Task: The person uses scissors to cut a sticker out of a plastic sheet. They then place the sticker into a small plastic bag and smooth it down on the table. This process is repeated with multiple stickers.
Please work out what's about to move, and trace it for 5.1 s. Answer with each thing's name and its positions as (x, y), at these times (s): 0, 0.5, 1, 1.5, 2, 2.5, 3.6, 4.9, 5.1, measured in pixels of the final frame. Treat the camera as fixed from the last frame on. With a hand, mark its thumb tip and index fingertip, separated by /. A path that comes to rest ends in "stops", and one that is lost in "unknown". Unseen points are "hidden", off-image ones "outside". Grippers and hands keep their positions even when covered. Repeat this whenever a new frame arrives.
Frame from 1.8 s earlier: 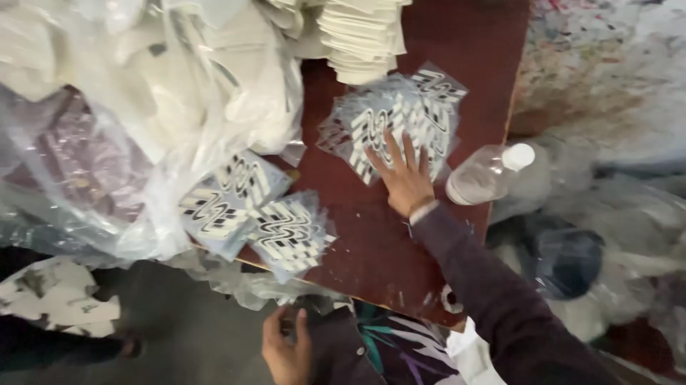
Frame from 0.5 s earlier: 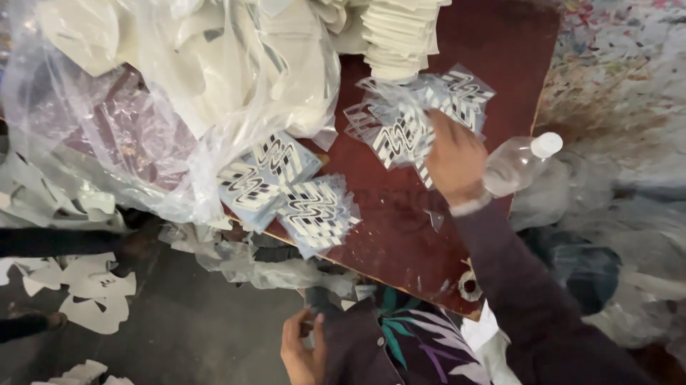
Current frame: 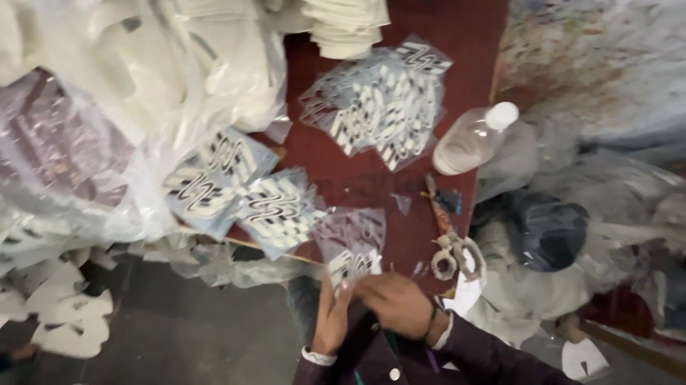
scissors with cloth-wrapped handles: (447, 233) (447, 233) (447, 233) (447, 233) (447, 233) (447, 233) (447, 233) (435, 257) (429, 261)
small stack of clear printed sticker sheets: (352, 248) (371, 275) (340, 261) (341, 239) (341, 269) (327, 271) (359, 258) (347, 225) (343, 228)
left hand: (345, 286)/(335, 268) (362, 289)/(367, 265) (320, 289)/(319, 272) (324, 285)/(338, 270) (331, 287)/(337, 276) (320, 291)/(327, 278) (352, 262)/(343, 254) (322, 242)/(319, 237) (318, 243)/(317, 238)
right hand: (373, 312)/(357, 292) (392, 274)/(389, 264) (342, 158)/(339, 122) (337, 286)/(330, 269) (357, 176)/(353, 152) (378, 142)/(374, 121) (385, 254)/(383, 243) (449, 285)/(440, 287) (426, 302)/(424, 300)

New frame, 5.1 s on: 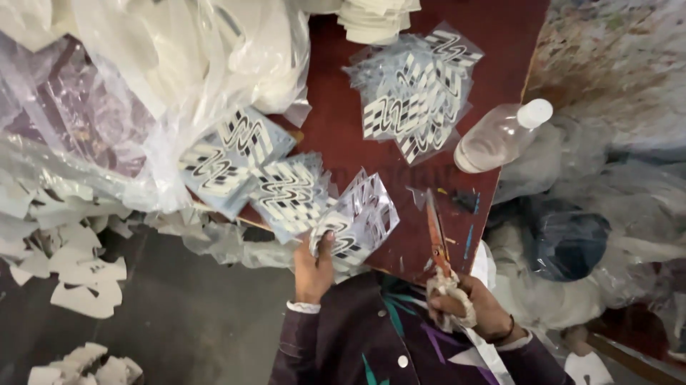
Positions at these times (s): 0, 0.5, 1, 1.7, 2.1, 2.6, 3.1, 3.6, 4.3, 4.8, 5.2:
scissors with cloth-wrapped handles: (442, 261) (405, 280) (395, 273) (396, 281) (400, 275) (396, 301) (390, 280) (405, 274) (384, 280) (386, 280) (378, 307)
small stack of clear printed sticker sheets: (356, 221) (349, 242) (360, 250) (366, 256) (367, 262) (311, 233) (357, 238) (310, 215) (333, 199) (336, 195) (296, 180)
left hand: (330, 234)/(329, 229) (325, 244)/(327, 234) (337, 260)/(337, 242) (339, 271)/(344, 240) (344, 270)/(348, 256) (282, 220)/(282, 212) (334, 261)/(325, 224) (295, 220)/(284, 204) (314, 192)/(310, 192) (315, 191)/(311, 189) (283, 173)/(288, 166)
right hand: (434, 303)/(432, 301) (421, 321)/(414, 274) (383, 312)/(374, 260) (388, 317)/(389, 268) (386, 312)/(383, 275) (414, 360)/(373, 301) (366, 314)/(380, 267) (394, 316)/(410, 268) (361, 327)/(366, 285) (372, 334)/(378, 262) (389, 366)/(362, 287)

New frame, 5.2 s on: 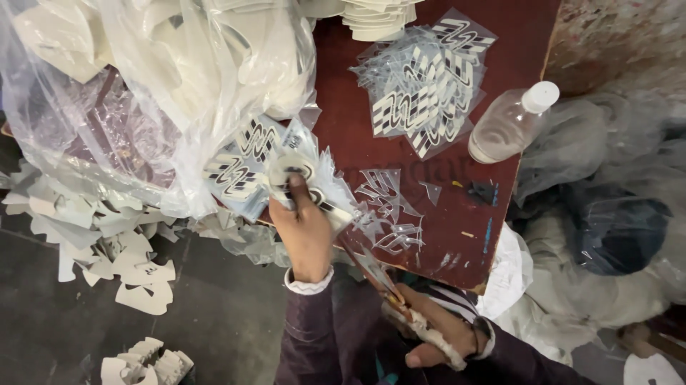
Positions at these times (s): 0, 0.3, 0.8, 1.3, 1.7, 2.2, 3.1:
scissors with cloth-wrapped handles: (397, 303) (404, 283) (442, 242) (465, 227) (452, 220) stops
small stack of clear printed sticker sheets: (309, 180) (324, 181) (296, 213) (324, 261) (321, 275) (337, 264) (337, 291)
clear plastic offcuts: (386, 212) (386, 212) (386, 212) (386, 212) (367, 204) (596, 274) hidden
left hand: (295, 174)/(301, 167) (313, 180)/(319, 174) (277, 214)/(269, 203) (311, 261)/(314, 254) (312, 277)/(313, 271) (327, 264)/(330, 256) (328, 299)/(330, 295)
right hand: (410, 362)/(383, 283) (403, 339)/(390, 264) (428, 269)/(442, 256) (472, 262)/(494, 245) (379, 242)/(368, 219) (553, 290)/(546, 281) (547, 232)/(545, 230)

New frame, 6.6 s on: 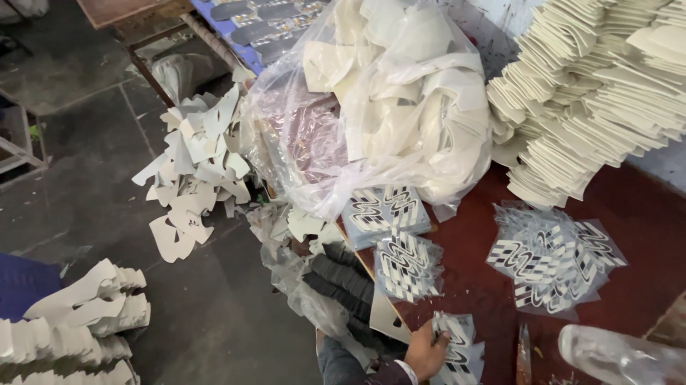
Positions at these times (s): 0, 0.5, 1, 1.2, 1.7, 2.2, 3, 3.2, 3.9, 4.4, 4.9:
small stack of clear printed sticker sheets: (457, 348) (459, 352) (458, 350) (464, 341) (467, 330) (475, 334) (464, 332) (468, 336) (469, 341) (469, 341) (473, 336)
small black scraper: hidden (664, 331) outside hidden hidden hidden hidden hidden hidden hidden hidden
left hand: (448, 334)/(445, 322) (451, 333)/(448, 324) (453, 336)/(452, 325) (456, 333)/(447, 321) (431, 351)/(440, 327) (434, 363)/(441, 331) (423, 353)/(440, 329) (450, 344)/(443, 323) (441, 332)/(440, 321) (443, 333)/(440, 322) (438, 322)/(441, 311)

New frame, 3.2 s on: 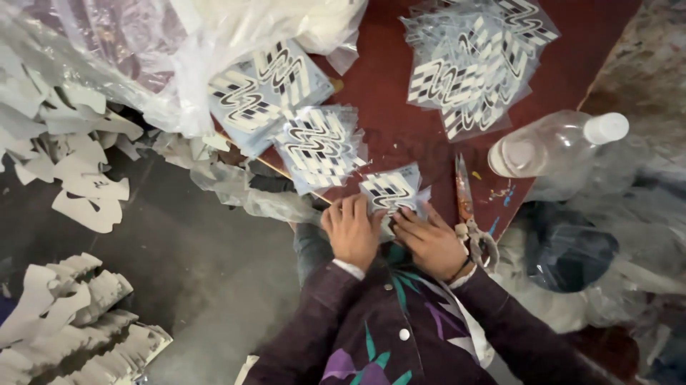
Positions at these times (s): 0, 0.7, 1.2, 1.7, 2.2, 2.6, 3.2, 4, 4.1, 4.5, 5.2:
small stack of clear printed sticker sheets: (394, 197) (396, 202) (396, 203) (395, 201) (392, 198) (392, 198) (396, 196) (402, 204) (403, 201) (415, 188) (404, 186)
small black scraper: hidden hidden hidden hidden (432, 205) (404, 199) (406, 215) (408, 235) (409, 228) (411, 226) (413, 222)
left hand: (381, 212)/(367, 196) (369, 204)/(364, 194) (372, 203)/(365, 194) (359, 200)/(359, 188) (277, 142)/(272, 137) (374, 221)/(362, 221) (376, 222)/(365, 223) (388, 227)/(375, 231) (388, 225)/(377, 230) (393, 223)/(386, 219) (388, 220)/(387, 215)
right hand: (403, 245)/(395, 226) (426, 222)/(421, 215) (430, 212)/(432, 204) (438, 206)/(440, 199) (446, 208)/(449, 201) (419, 202)/(423, 186) (375, 236)/(373, 198) (403, 262)/(408, 230) (413, 252)/(413, 224) (375, 251)/(375, 241) (418, 225)/(419, 209)

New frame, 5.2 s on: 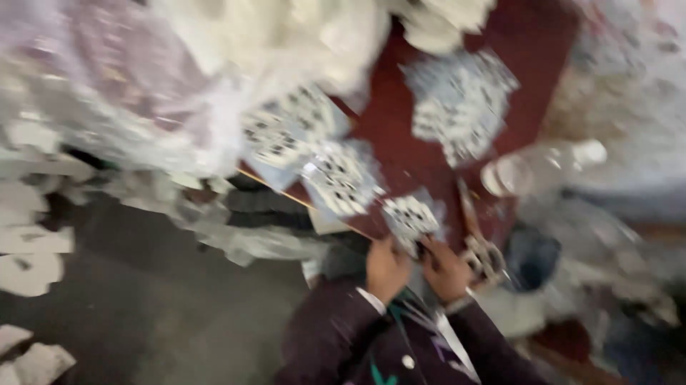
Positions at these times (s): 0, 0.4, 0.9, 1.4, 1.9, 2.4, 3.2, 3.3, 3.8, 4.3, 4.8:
small stack of clear printed sticker sheets: (414, 220) (418, 227) (409, 220) (409, 219) (421, 238) (413, 231) (416, 226) (411, 223) (416, 226) (427, 235) (421, 230)
left hand: (402, 253)/(400, 248) (409, 252)/(398, 247) (432, 254)/(406, 227) (405, 243)/(396, 230) (343, 211)/(333, 197) (389, 278)/(393, 254) (395, 271)/(396, 256) (397, 265)/(395, 243) (410, 268)/(410, 245) (348, 226)/(353, 203) (397, 266)/(402, 242)

